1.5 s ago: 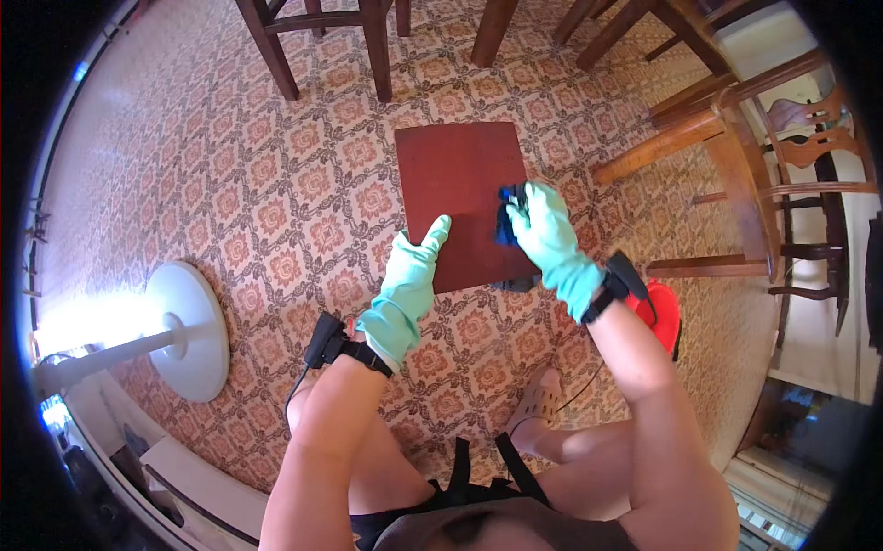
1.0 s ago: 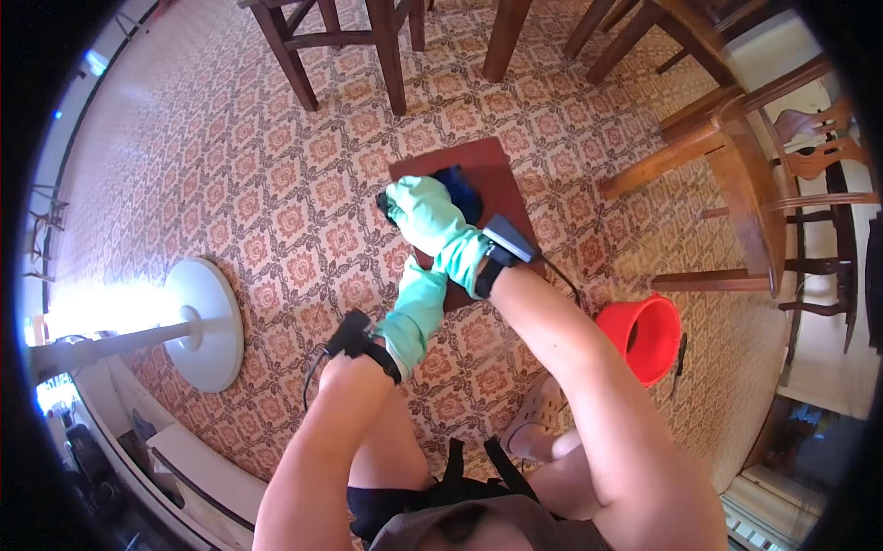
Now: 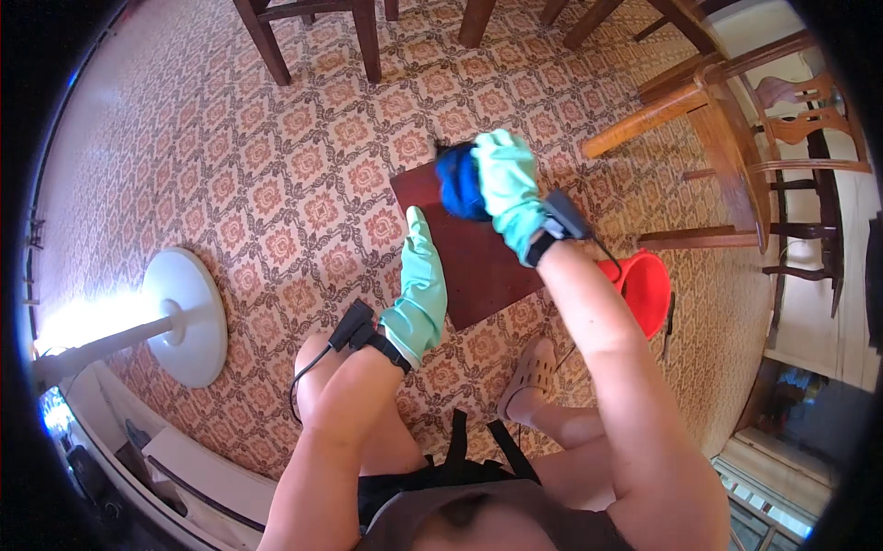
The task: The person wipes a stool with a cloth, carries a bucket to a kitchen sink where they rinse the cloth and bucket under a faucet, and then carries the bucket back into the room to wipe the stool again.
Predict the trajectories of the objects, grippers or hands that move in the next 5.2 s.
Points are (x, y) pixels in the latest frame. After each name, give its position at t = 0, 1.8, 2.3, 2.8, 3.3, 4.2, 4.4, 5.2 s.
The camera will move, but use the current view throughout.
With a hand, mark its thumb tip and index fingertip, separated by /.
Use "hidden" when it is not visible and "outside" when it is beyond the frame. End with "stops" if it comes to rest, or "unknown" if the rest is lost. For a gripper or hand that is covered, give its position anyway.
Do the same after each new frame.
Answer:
small red wooden stool: (466, 245) (463, 214) (460, 237) (452, 214) (464, 220) (491, 217) (478, 232) (471, 239)
blue cloth: (459, 180) (422, 227) (459, 153) (422, 268) (390, 235) (402, 189) (438, 218) (433, 178)
left hand: (397, 249)/(405, 223) (407, 224)/(423, 207) (413, 225)/(412, 210) (394, 223)/(420, 210) (399, 221)/(417, 205) (419, 225)/(441, 212) (397, 226)/(419, 208) (421, 214)/(442, 204)
right hand: (480, 148)/(480, 145) (448, 238)/(443, 227) (462, 146)/(465, 138) (429, 266)/(425, 257) (395, 218)/(395, 211) (413, 190)/(410, 194) (431, 190)/(427, 184) (435, 153)/(438, 149)

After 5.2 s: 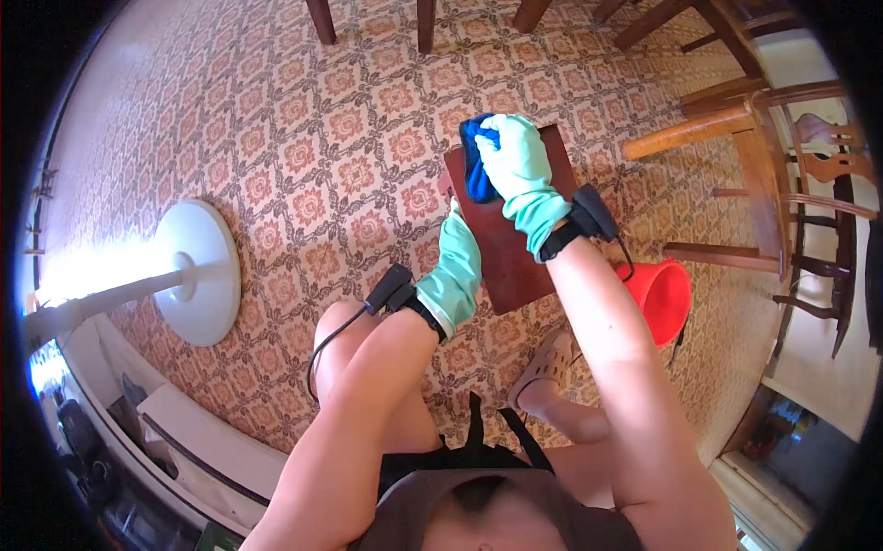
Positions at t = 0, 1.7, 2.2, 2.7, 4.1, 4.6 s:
small red wooden stool: (505, 223) (501, 206) (484, 191) (503, 201) stops
blue cloth: (477, 157) (573, 178) (473, 145) (480, 286) (600, 240) (556, 207)
left hand: (457, 192)/(478, 184) (414, 212)/(419, 205) (436, 190)/(454, 201) (438, 185)/(465, 189) (459, 168)/(464, 177) (470, 174)/(472, 177)
right hand: (482, 132)/(485, 128) (577, 172)/(559, 173) (495, 160)/(501, 161) (497, 296)/(496, 276) (597, 249)/(612, 241) (545, 210)/(565, 206)

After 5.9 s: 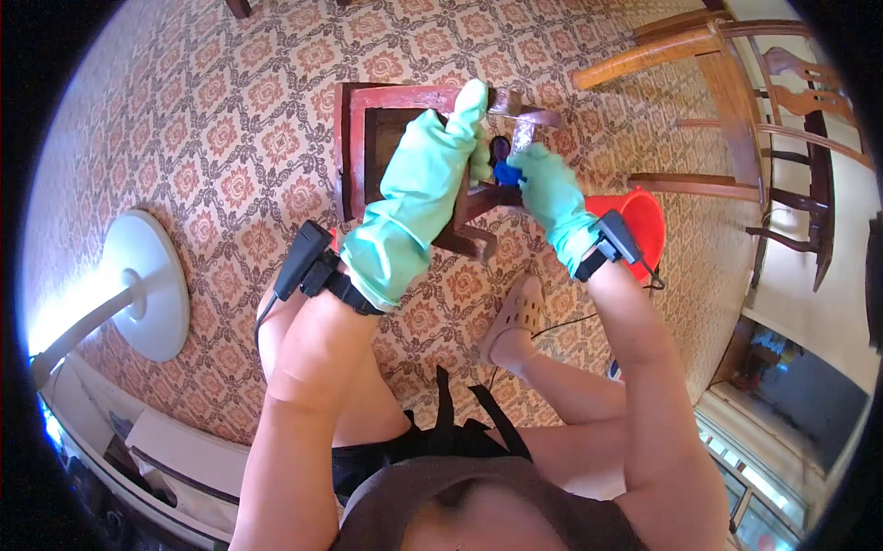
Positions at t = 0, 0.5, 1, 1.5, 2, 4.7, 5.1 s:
small red wooden stool: (421, 158) (424, 151) (416, 150) (402, 147) (395, 157) (339, 146) (399, 112)
blue cloth: (505, 168) (493, 189) (460, 194) (545, 167) (532, 200) hidden (517, 46)
left hand: (484, 95)/(478, 140) (419, 73)/(434, 120) (387, 70)/(414, 112) (375, 69)/(432, 78) (456, 84)/(481, 98) (245, 138)/(248, 140) (280, 116)/(314, 113)
right hand: (519, 179)/(510, 167) (516, 194)/(514, 185) (481, 186)/(481, 183) (589, 174)/(567, 155) (524, 185)/(527, 177) (377, 56)/(359, 69) (515, 1)/(493, 13)

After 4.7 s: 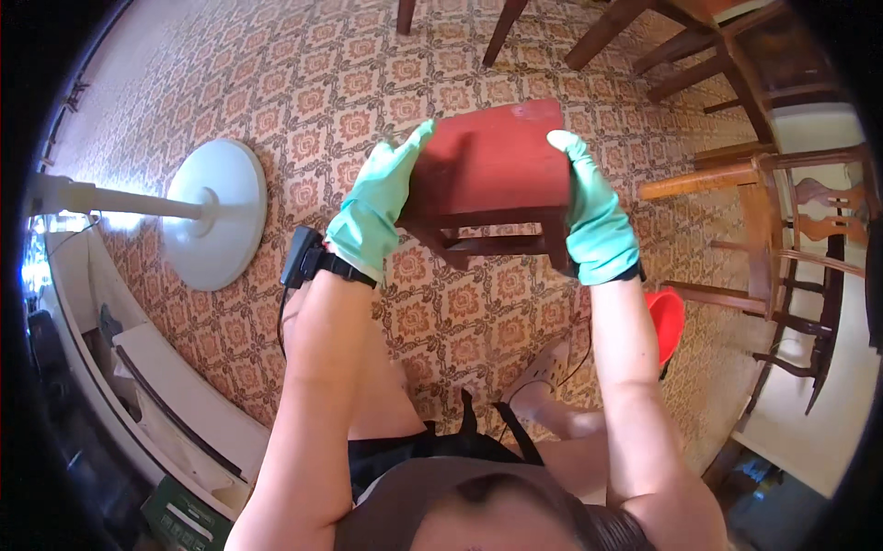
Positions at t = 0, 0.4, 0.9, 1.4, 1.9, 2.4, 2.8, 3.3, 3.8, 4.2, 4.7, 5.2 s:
small red wooden stool: (490, 179) (528, 173) (504, 154) (497, 165) (486, 157) (497, 145) (521, 212) (486, 226) (490, 167) (499, 163) (511, 159) (494, 164)
blue cloth: hidden (620, 155) (496, 210) (469, 265) (609, 214) (628, 196) (582, 199) (549, 238) (502, 240) (504, 249) (475, 240) (446, 232)
left hand: (422, 136)/(407, 139) (451, 135)/(468, 145) (440, 131)/(459, 135) (443, 125)/(468, 129) (403, 106)/(422, 109) (445, 116)/(452, 112) (499, 249)/(490, 191) (470, 243)/(473, 204) (481, 167)/(425, 114) (462, 160)/(440, 155) (472, 146)/(435, 155) (461, 148)/(420, 162)
right hand: (547, 130)/(523, 131) (629, 121)/(611, 124) (503, 210)/(507, 204) (488, 223)/(490, 216) (632, 208)/(620, 194) (657, 191)/(637, 180) (594, 194)/(590, 191) (536, 222)/(540, 206) (517, 195)/(511, 208) (527, 211)/(517, 215) (483, 212)/(487, 200) (470, 219)/(465, 217)

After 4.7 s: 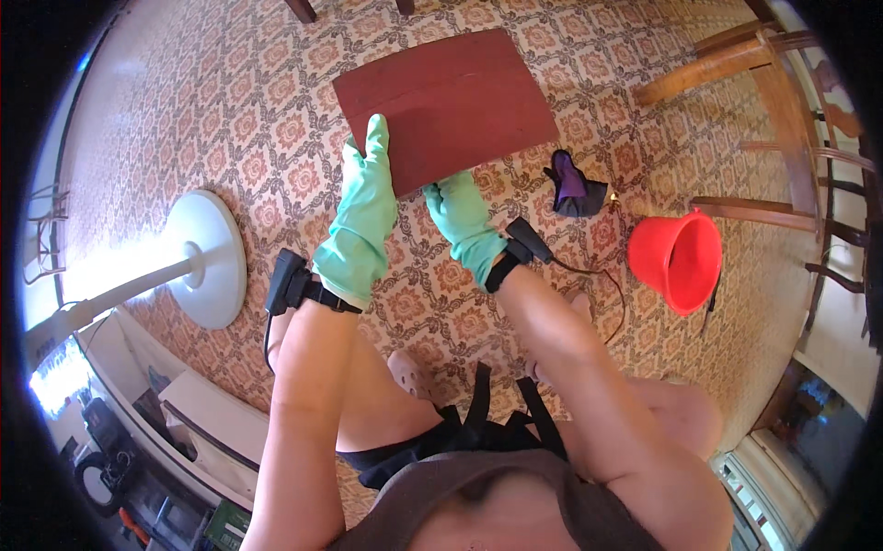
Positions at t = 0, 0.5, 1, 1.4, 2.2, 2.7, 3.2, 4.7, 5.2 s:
small red wooden stool: (444, 107) (428, 119) (436, 124) (425, 121) (434, 118) (452, 86) (481, 64) stops
blue cloth: (440, 208) (407, 208) (416, 187) (477, 165) (473, 218) (438, 248) (656, 328) hidden hidden
purple and gray cloth: (575, 186) (575, 186) (575, 186) (575, 186) (575, 186) (634, 261) (682, 342) outside (738, 539)
red plastic bucket: (676, 259) (676, 259) (676, 259) (676, 259) (676, 259) (676, 259) (676, 259) hidden (779, 539)
left hand: (375, 116)/(361, 135) (368, 122)/(350, 148) (369, 119)/(363, 135) (358, 120)/(362, 137) (387, 127)/(391, 130) (383, 134)/(359, 105) (336, 112)/(317, 125) unknown
right hand: (437, 176)/(439, 161) (429, 186)/(425, 185) (415, 184)/(417, 174) (485, 149)/(496, 147) (500, 203)/(507, 201) (445, 247)/(450, 247) (667, 306)/(646, 330) (708, 537)/(711, 528) (734, 524)/(720, 523)

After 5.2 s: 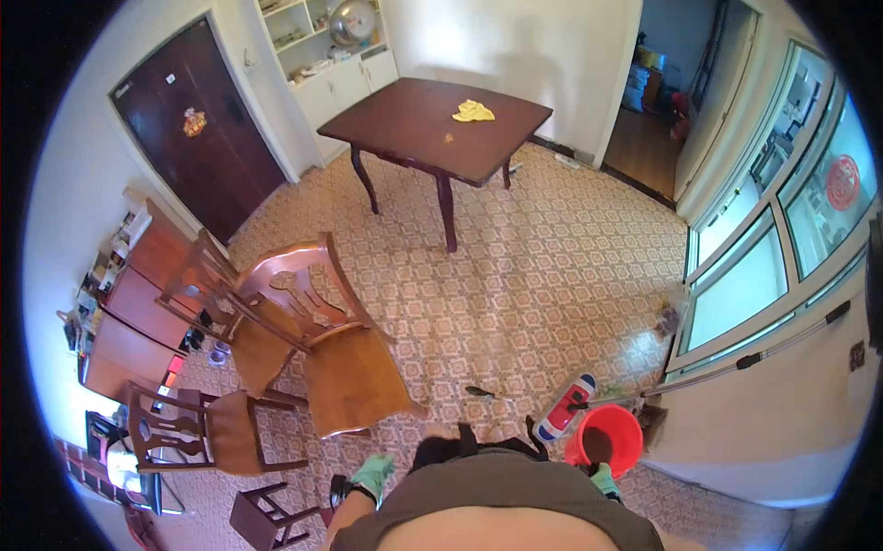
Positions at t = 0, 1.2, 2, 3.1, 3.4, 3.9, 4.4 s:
blue cloth: hidden hidden hidden (444, 174) (458, 180) (396, 154) (395, 157)
purple and gray cloth: (590, 470) hidden (529, 187) (452, 178) (471, 183) (410, 151) (411, 156)
red plastic bucket: (604, 441) (628, 279) (481, 237) (466, 262) (465, 268) (460, 264) (457, 246)
left hand: (394, 453)/(395, 460) (532, 212)/(523, 226) (477, 266)/(466, 270) (482, 289)/(473, 296) (483, 295)/(473, 302) (482, 286)/(473, 296) (478, 268)/(470, 278)
right hand: (582, 466)/(591, 463) (631, 312)/(630, 315) (520, 189)/(522, 193) (451, 173)/(447, 172) (463, 176)/(458, 175) (401, 155)/(397, 155) (405, 159)/(401, 157)

